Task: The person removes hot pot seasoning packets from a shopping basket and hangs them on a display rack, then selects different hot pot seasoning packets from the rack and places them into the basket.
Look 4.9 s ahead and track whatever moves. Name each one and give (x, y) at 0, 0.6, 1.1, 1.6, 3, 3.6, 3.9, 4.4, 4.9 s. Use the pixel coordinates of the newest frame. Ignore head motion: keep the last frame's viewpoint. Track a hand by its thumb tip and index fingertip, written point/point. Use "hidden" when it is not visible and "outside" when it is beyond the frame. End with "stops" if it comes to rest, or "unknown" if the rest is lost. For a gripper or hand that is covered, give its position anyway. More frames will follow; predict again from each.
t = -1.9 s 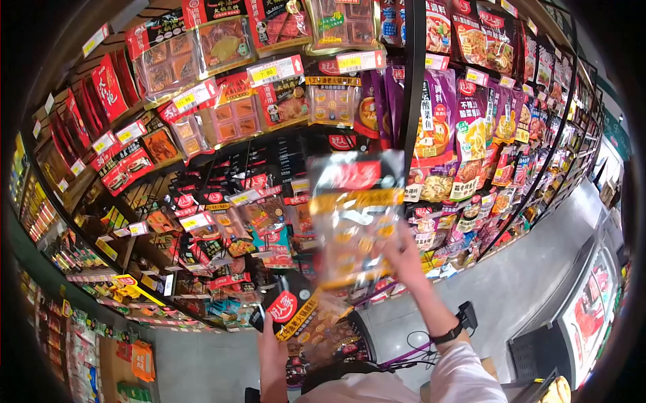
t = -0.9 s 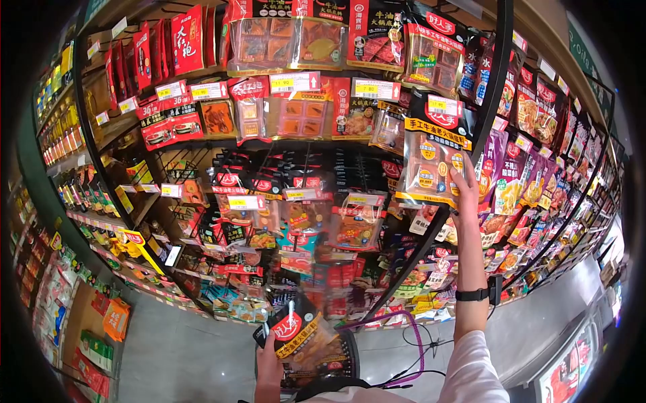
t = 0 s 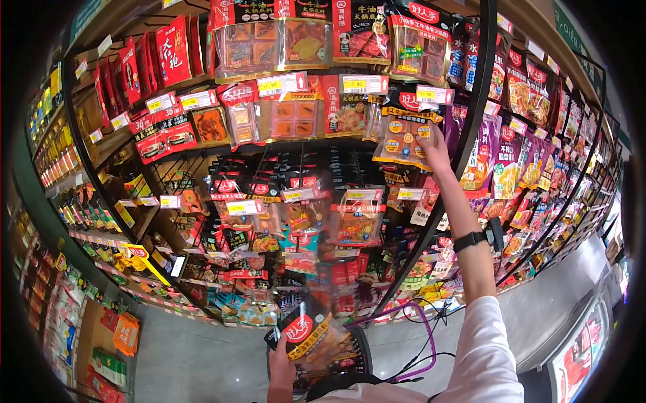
black and yellow hot pot seasoning packet: (408, 131) (410, 128) (401, 127) (387, 118) (416, 111) hidden hidden hidden hidden
black and yellow hot pot seasoning packet: (311, 339) (309, 347) (317, 341) (316, 340) (397, 191) (427, 146) (425, 141) (425, 143) (424, 147)
left hand: (281, 337)/(288, 334) (297, 354)/(289, 347) (291, 340)/(295, 338) (293, 340)/(299, 339) (382, 139)/(384, 142) (412, 100)/(411, 101) (413, 98)/(411, 97) (418, 99)/(415, 99) (416, 106)/(411, 102)
right hand: (419, 137)/(432, 124) (418, 125)/(432, 106) (396, 118)/(402, 94) (384, 116)/(388, 93) (424, 231)/(418, 213) (458, 188)/(454, 177) (453, 186)/(446, 177) (452, 188)/(445, 185) (451, 194)/(442, 191)

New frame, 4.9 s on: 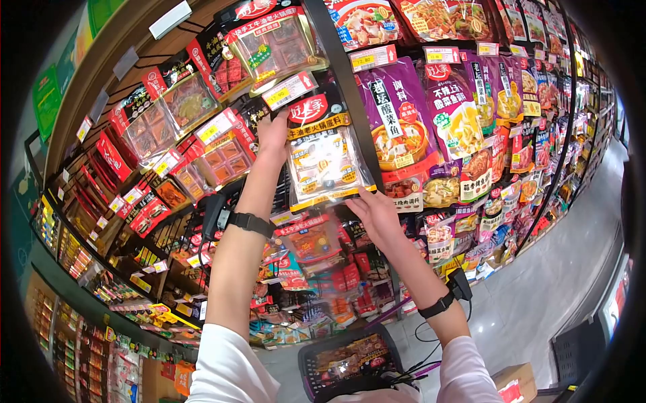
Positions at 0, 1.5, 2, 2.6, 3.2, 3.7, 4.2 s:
black and yellow hot pot seasoning packet: (322, 145) (309, 132) (314, 126) (318, 122) (306, 134) stops
black and yellow hot pot seasoning packet: hidden hidden hidden hidden hidden (345, 349) (369, 351)
left hand: (288, 109)/(287, 106) (280, 105)/(277, 102) (310, 134)/(307, 110) (323, 122)/(308, 101) (347, 302)/(346, 294) outside (331, 378)/(332, 379)
right hand: (364, 188)/(354, 187) (364, 181)/(358, 158) (356, 178)/(347, 165) (357, 180)/(350, 172) (348, 195)/(339, 187) (350, 376)/(351, 376) (365, 368)/(370, 369)

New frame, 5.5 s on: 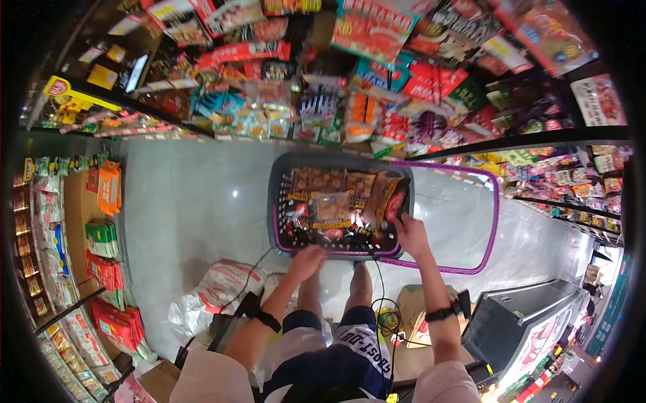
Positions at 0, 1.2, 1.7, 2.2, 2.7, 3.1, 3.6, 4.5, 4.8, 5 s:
black and yellow hot pot seasoning packet: hidden hidden hidden hidden (559, 226) (414, 293) (427, 277) (405, 294) (403, 302) (402, 308)

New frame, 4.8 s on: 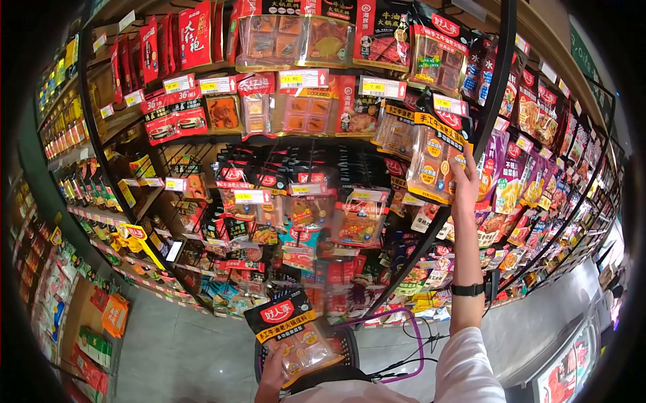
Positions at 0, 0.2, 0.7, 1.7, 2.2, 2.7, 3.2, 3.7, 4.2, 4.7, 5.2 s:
black and yellow hot pot seasoning packet: (439, 149) (436, 149) (433, 145) (429, 144) (421, 134) (409, 129) (402, 128) (411, 143) stops
black and yellow hot pot seasoning packet: (294, 337) (294, 338) (293, 338) (294, 341) (292, 342) (300, 335) (304, 325) (316, 322) (369, 296) (390, 289) (389, 266)
right hand: (454, 161)/(464, 147) (452, 159)/(462, 147) (447, 149)/(451, 144) (442, 149)/(445, 142) (427, 135)/(440, 126) (414, 127)/(425, 106) (402, 120)/(407, 96) (365, 289)/(365, 273) (385, 327)/(382, 317) (406, 319)/(405, 307) (410, 289)/(406, 279)

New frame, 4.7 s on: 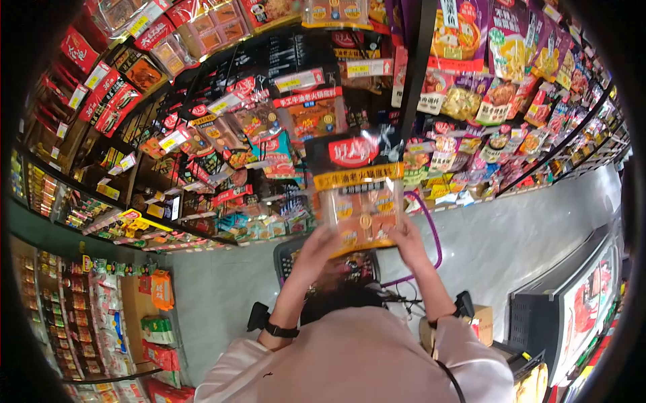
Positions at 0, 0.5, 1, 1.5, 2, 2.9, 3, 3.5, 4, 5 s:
black and yellow hot pot seasoning packet: (358, 191) (348, 162) (347, 175) (347, 167) (362, 154) (359, 151) (365, 143) (369, 124) (366, 116) (369, 103)
left hand: (338, 239)/(338, 223) (330, 226)/(325, 204) (336, 218)/(331, 203) (333, 209)/(332, 194) (328, 228)/(334, 221) (299, 264)/(307, 265) (300, 265)/(309, 267) (295, 270)/(305, 270) (292, 272)/(304, 271) (289, 272)/(300, 272)
right hand: (386, 229)/(385, 212) (383, 191)/(379, 175) (376, 206)/(373, 191) (391, 210)/(372, 192) (382, 193)/(366, 184) (381, 179)/(372, 167) (381, 175)/(374, 163) (376, 163)/(371, 146) (375, 151)/(370, 135) (375, 138)/(373, 123)

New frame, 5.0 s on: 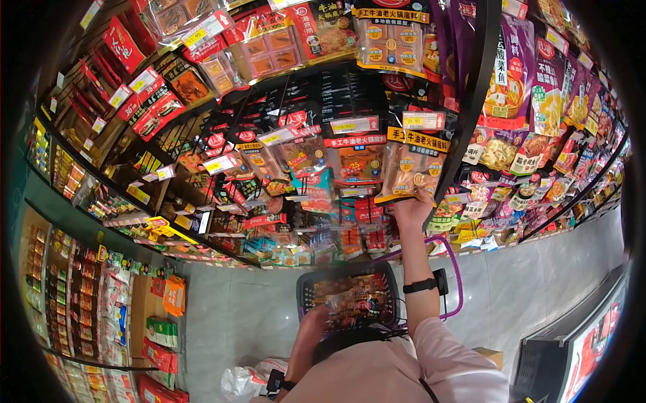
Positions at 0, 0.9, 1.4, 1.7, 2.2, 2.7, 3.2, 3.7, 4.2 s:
black and yellow hot pot seasoning packet: (416, 153) (412, 171) (411, 164) (414, 156) (413, 157) (406, 146) (405, 141) (416, 129) (412, 109)
right hand: (419, 189)/(417, 172) (420, 209)/(416, 185) (419, 203)/(416, 185) (420, 196)/(418, 179) (421, 195)/(419, 179) (419, 168)/(414, 163) (393, 154)/(412, 145) (393, 125)/(400, 127) (390, 104)/(396, 101)

